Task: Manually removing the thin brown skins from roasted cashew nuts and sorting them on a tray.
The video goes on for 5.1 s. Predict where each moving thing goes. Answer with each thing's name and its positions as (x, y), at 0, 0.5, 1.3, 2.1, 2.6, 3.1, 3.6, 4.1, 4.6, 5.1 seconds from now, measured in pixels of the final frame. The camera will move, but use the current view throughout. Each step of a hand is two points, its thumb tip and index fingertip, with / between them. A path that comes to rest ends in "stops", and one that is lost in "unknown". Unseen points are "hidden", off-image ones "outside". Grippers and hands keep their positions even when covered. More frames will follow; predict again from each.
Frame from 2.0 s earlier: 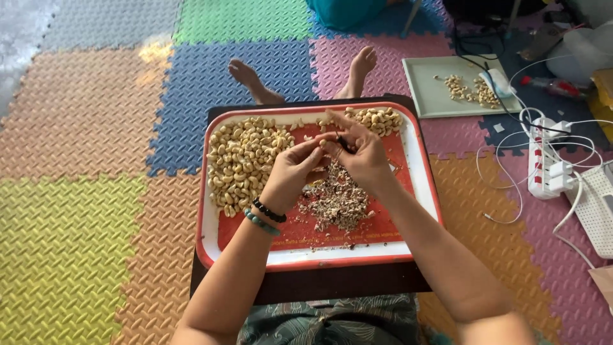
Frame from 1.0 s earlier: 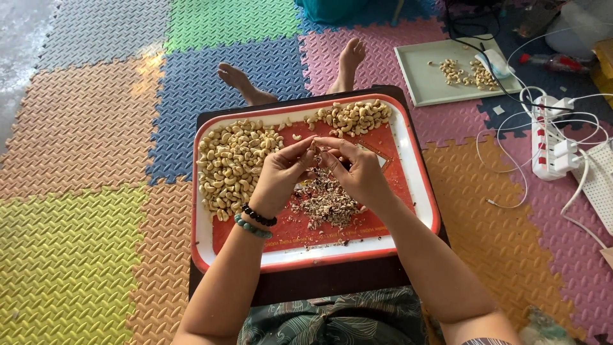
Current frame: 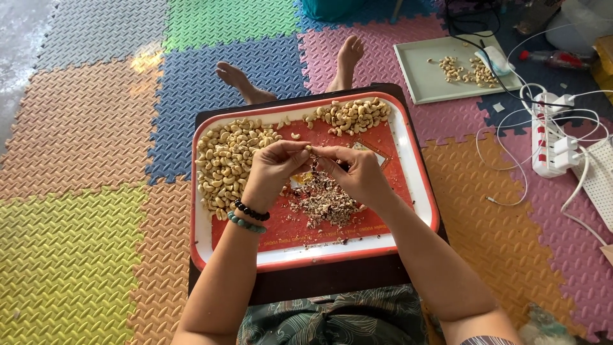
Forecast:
right hand: (320, 161)/(312, 152) (317, 154)/(311, 147) (313, 159)/(313, 140) (318, 155)/(310, 139) (326, 155)/(319, 131) (317, 154)/(312, 140) (316, 153)/(311, 140) (317, 154)/(313, 146) stops

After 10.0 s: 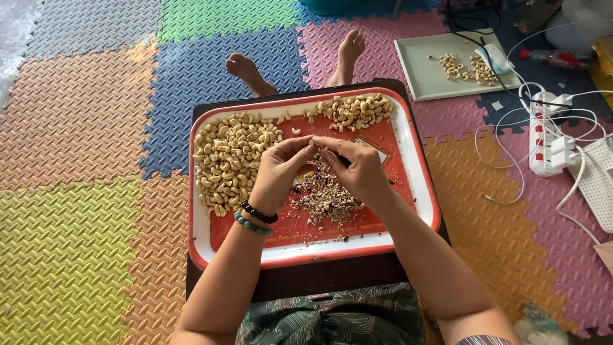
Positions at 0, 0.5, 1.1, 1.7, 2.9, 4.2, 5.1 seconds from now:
small black paring knife: (344, 161) (348, 156) (348, 153) (352, 148) (346, 162) stops
left hand: (313, 147)/(314, 137) (316, 152)/(316, 143) (290, 151)/(293, 136) (322, 157)/(325, 144) (316, 150)/(316, 141) stops
right hand: (319, 148)/(311, 137) (324, 146)/(318, 138) (337, 165)/(326, 129) (327, 148)/(338, 112) (320, 148)/(315, 140) stops

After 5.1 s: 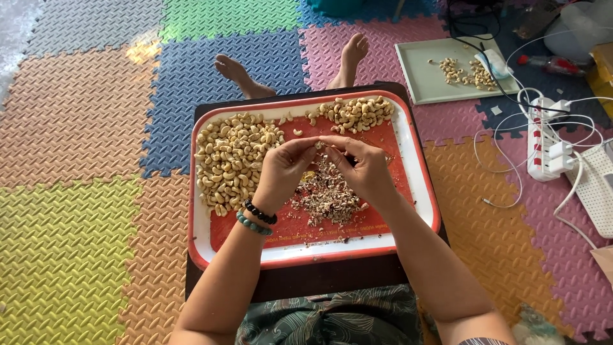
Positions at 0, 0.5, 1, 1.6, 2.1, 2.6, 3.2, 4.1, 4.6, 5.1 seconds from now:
small black paring knife: (351, 159) (348, 162) (348, 163) (351, 161) (349, 163) (349, 161) (375, 139) (322, 111) (332, 129) (346, 155)
pale curved cashew nut: (298, 132) (298, 132) (298, 132) (298, 132) (298, 132) (298, 132) (298, 132) (298, 132) (312, 141) (315, 138)
left hand: (313, 150)/(317, 139) (310, 146)/(315, 137) (313, 147)/(318, 142) (312, 147)/(314, 138) (318, 152)/(316, 141) (317, 149)/(314, 137) (286, 142)/(287, 134) (291, 147)/(290, 133) (304, 145)/(307, 137) (312, 143)/(310, 135)
right hand: (323, 146)/(317, 136) (322, 149)/(316, 140) (325, 150)/(319, 145) (323, 147)/(318, 135) (322, 150)/(317, 142) (319, 149)/(318, 137) (359, 131)/(364, 109) (314, 123)/(305, 97) (335, 126)/(329, 110) (322, 146)/(317, 132)

